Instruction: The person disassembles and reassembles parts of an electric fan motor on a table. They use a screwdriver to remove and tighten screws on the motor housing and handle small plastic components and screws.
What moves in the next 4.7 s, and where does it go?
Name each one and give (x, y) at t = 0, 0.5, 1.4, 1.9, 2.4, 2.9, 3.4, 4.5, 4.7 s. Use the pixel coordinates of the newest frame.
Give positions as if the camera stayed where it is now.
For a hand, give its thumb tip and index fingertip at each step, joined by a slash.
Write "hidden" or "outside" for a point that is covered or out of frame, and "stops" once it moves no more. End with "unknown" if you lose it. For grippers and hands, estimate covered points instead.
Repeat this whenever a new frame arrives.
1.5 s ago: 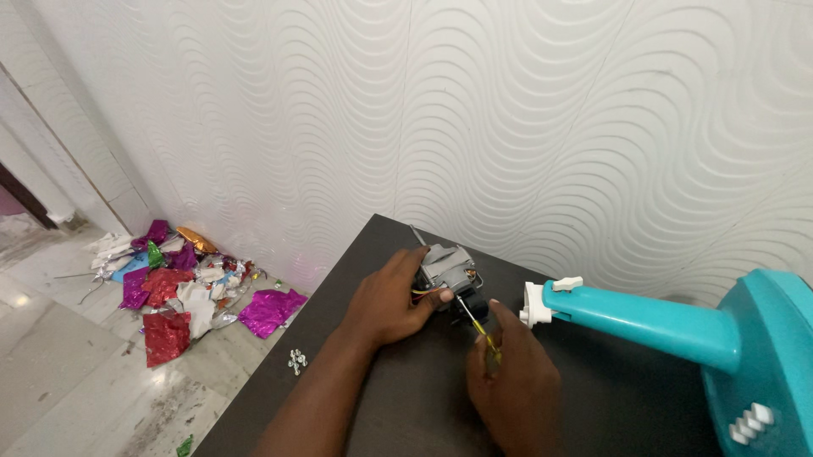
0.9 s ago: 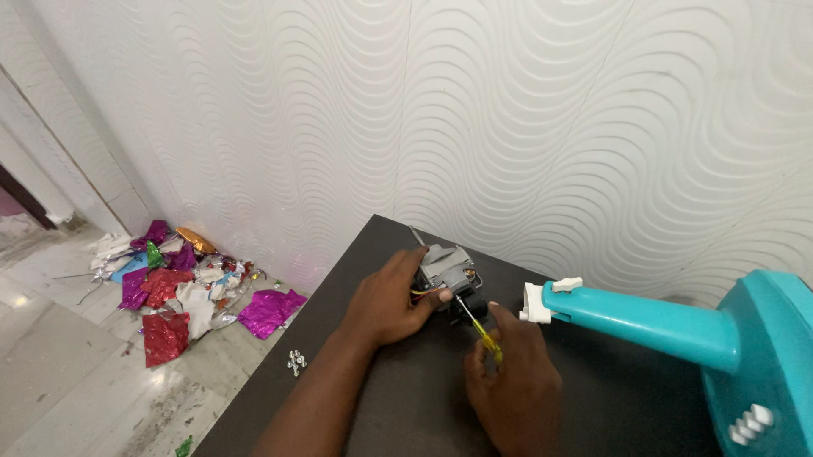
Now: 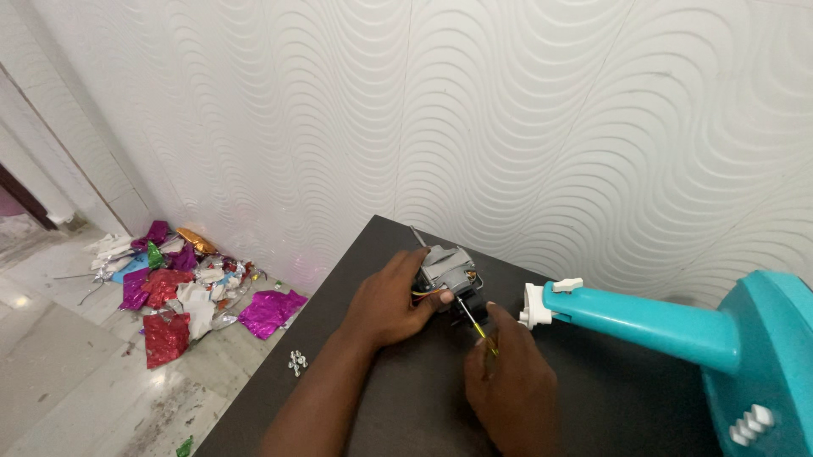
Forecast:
left hand: (452, 294)/(424, 248) (452, 294)/(426, 249) (462, 305)/(466, 295) (460, 305)/(462, 298) (464, 309)/(463, 299) (461, 306)/(461, 299) (461, 308)/(463, 301) (368, 356)/(372, 352) (370, 363)/(368, 347)
right hand: (480, 344)/(494, 302) (476, 347)/(487, 310) (476, 346)/(483, 313) (475, 338)/(494, 320) (466, 337)/(490, 318) (469, 340)/(485, 331) (472, 336)/(482, 318) (467, 337)/(483, 334) (468, 336)/(484, 334)

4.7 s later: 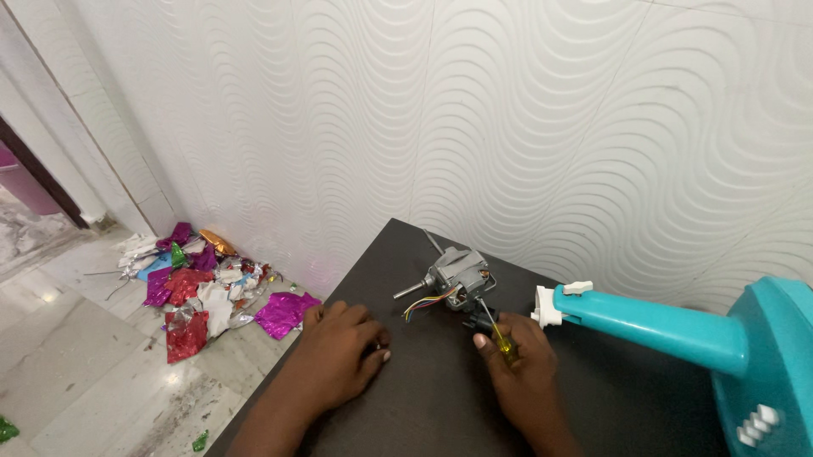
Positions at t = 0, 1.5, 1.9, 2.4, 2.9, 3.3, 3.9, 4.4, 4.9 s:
left hand: (383, 357)/(382, 342) (334, 375)/(332, 340) (331, 374)/(313, 331) (336, 382)/(322, 349) (339, 382)/(324, 347) (338, 383)/(326, 351) (341, 378)/(321, 339) (339, 380)/(325, 355) (339, 378)/(316, 345)

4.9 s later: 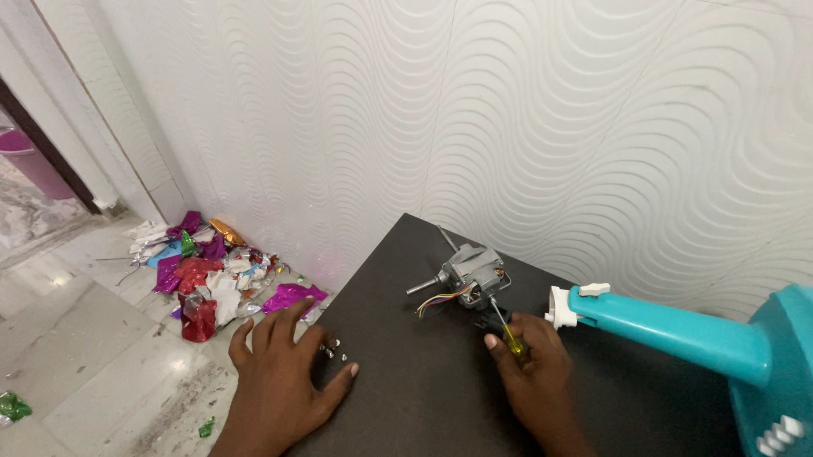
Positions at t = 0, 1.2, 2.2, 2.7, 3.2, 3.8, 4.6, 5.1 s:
left hand: (353, 372)/(330, 338) (345, 372)/(327, 354) (316, 362)/(306, 354) (305, 358)/(310, 337) (308, 355)/(307, 343) (302, 362)/(314, 337) (325, 356)/(308, 343) (328, 351)/(311, 343)

